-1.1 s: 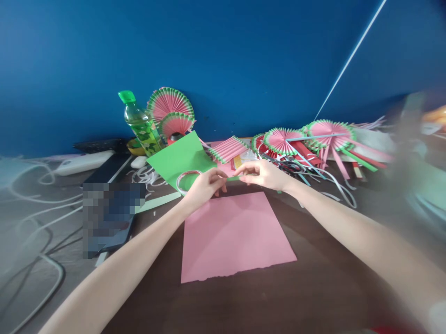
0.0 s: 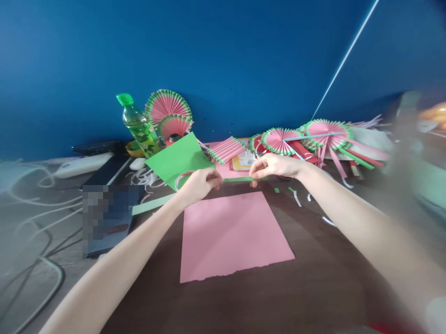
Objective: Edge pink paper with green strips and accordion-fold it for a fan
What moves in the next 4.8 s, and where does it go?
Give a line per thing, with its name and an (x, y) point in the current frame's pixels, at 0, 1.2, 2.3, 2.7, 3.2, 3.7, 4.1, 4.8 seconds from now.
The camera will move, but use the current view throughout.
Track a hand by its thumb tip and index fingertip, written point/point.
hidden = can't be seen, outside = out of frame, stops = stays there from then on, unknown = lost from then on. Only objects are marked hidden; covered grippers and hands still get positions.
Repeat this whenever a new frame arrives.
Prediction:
bright green paper strip: (236, 180) (232, 183) (231, 181) (233, 178) (227, 170) (234, 175) (233, 182) (243, 193)
left hand: (222, 180)/(220, 185) (227, 184)/(227, 189) (227, 183)/(229, 189) (226, 180)/(228, 186) (194, 170)/(192, 175) (180, 161)/(180, 166) (229, 182)/(231, 183) (225, 185)/(225, 188)
right hand: (252, 180)/(251, 181) (236, 183)/(232, 187) (236, 184)/(234, 189) (239, 179)/(238, 183) (243, 172)/(244, 175) (242, 176)/(239, 179) (238, 182)/(233, 187) (236, 187)/(231, 188)

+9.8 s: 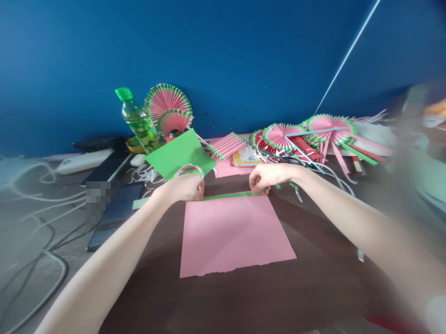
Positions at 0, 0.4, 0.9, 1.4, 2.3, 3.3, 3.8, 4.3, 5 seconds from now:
left hand: (196, 198)/(194, 201) (196, 198)/(197, 202) (196, 198)/(197, 202) (194, 196)/(193, 197) (188, 198)/(187, 197) (187, 200)/(185, 203) stops

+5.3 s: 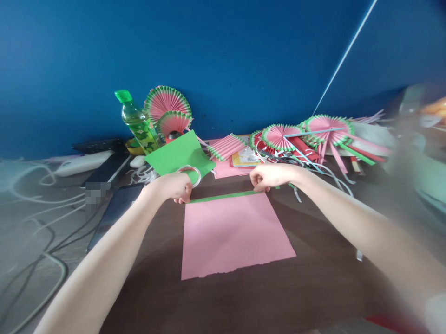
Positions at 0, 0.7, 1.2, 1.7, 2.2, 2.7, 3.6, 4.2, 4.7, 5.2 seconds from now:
pink paper sheet: (234, 235) (234, 234) (232, 230) (236, 225) (235, 226) (230, 223) stops
bright green paper strip: (225, 196) (225, 196) (225, 193) (213, 192) (204, 193) (223, 184) stops
pale green tape-backed strip: (153, 194) (153, 194) (153, 194) (153, 194) (153, 194) (153, 194) (153, 194) (160, 193) (140, 165) (204, 178)
left hand: (185, 200)/(184, 203) (187, 202)/(184, 204) (190, 194)/(184, 196) (241, 205)/(242, 188) (245, 208)/(233, 185) (227, 210)/(221, 187) (223, 211)/(217, 188) (152, 186)/(155, 187) (134, 168)/(131, 172) (212, 165)/(203, 172)
right hand: (259, 191)/(260, 190) (257, 191)/(269, 185) (258, 191)/(269, 184) (256, 186)/(262, 183) (241, 188)/(256, 188) (244, 186)/(255, 192) (237, 203)/(227, 188) (238, 203)/(229, 186) (241, 201)/(233, 191) (283, 161)/(279, 154)

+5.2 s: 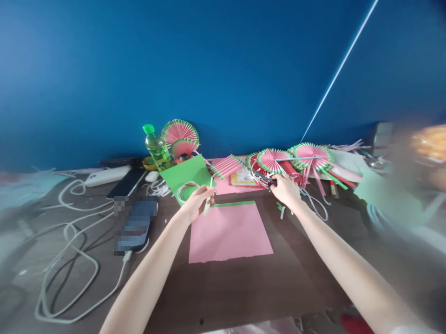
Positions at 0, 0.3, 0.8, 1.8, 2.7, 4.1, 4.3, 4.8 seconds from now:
pale green tape-backed strip: (209, 196) (214, 192) (215, 193) (200, 178) (203, 179) (208, 180) (213, 183) (215, 184)
black-handled scissors: (269, 182) (269, 182) (276, 172) (223, 205) (224, 206) (225, 205) (226, 203) (226, 201)
left hand: (216, 188)/(209, 193) (216, 193)/(211, 187) (215, 190)/(210, 194) (198, 175)/(194, 181) (202, 178)/(198, 182) (208, 181)/(206, 184) (214, 184)/(211, 187) (217, 186)/(214, 190)
right hand: (273, 184)/(271, 177) (273, 185)/(271, 179) (281, 177)/(276, 167) (218, 214)/(218, 206) (219, 214)/(220, 210) (219, 212)/(221, 209) (220, 209)/(220, 206) (221, 208)/(220, 205)

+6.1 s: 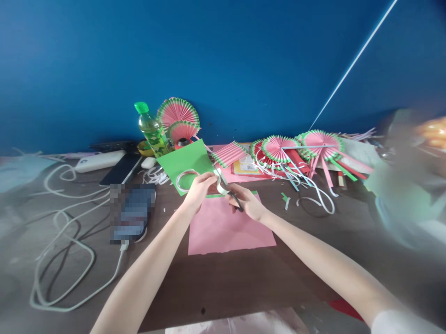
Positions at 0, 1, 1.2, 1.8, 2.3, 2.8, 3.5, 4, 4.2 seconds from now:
pale green tape-backed strip: (220, 185) (200, 201) (198, 208) (204, 208) (208, 203) (211, 200) stops
pale green tape-backed strip: hidden (205, 174) (205, 174) (205, 176) (239, 194) (241, 197) stops
black-handled scissors: (229, 191) (250, 179) (265, 180) (269, 189) (272, 196) stops
left hand: (220, 177)/(218, 181) (209, 190)/(206, 192) (209, 199)/(209, 201) (212, 204)/(213, 206) (217, 198)/(218, 200) (217, 196)/(219, 198) (210, 195)/(216, 197) stops
right hand: (224, 198)/(221, 194) (242, 189)/(243, 186) (268, 191)/(261, 179) (202, 179)/(201, 174) (237, 195)/(236, 195) (240, 202)/(238, 197) (237, 195)/(234, 195) (233, 199)/(238, 194) (232, 199)/(238, 194)

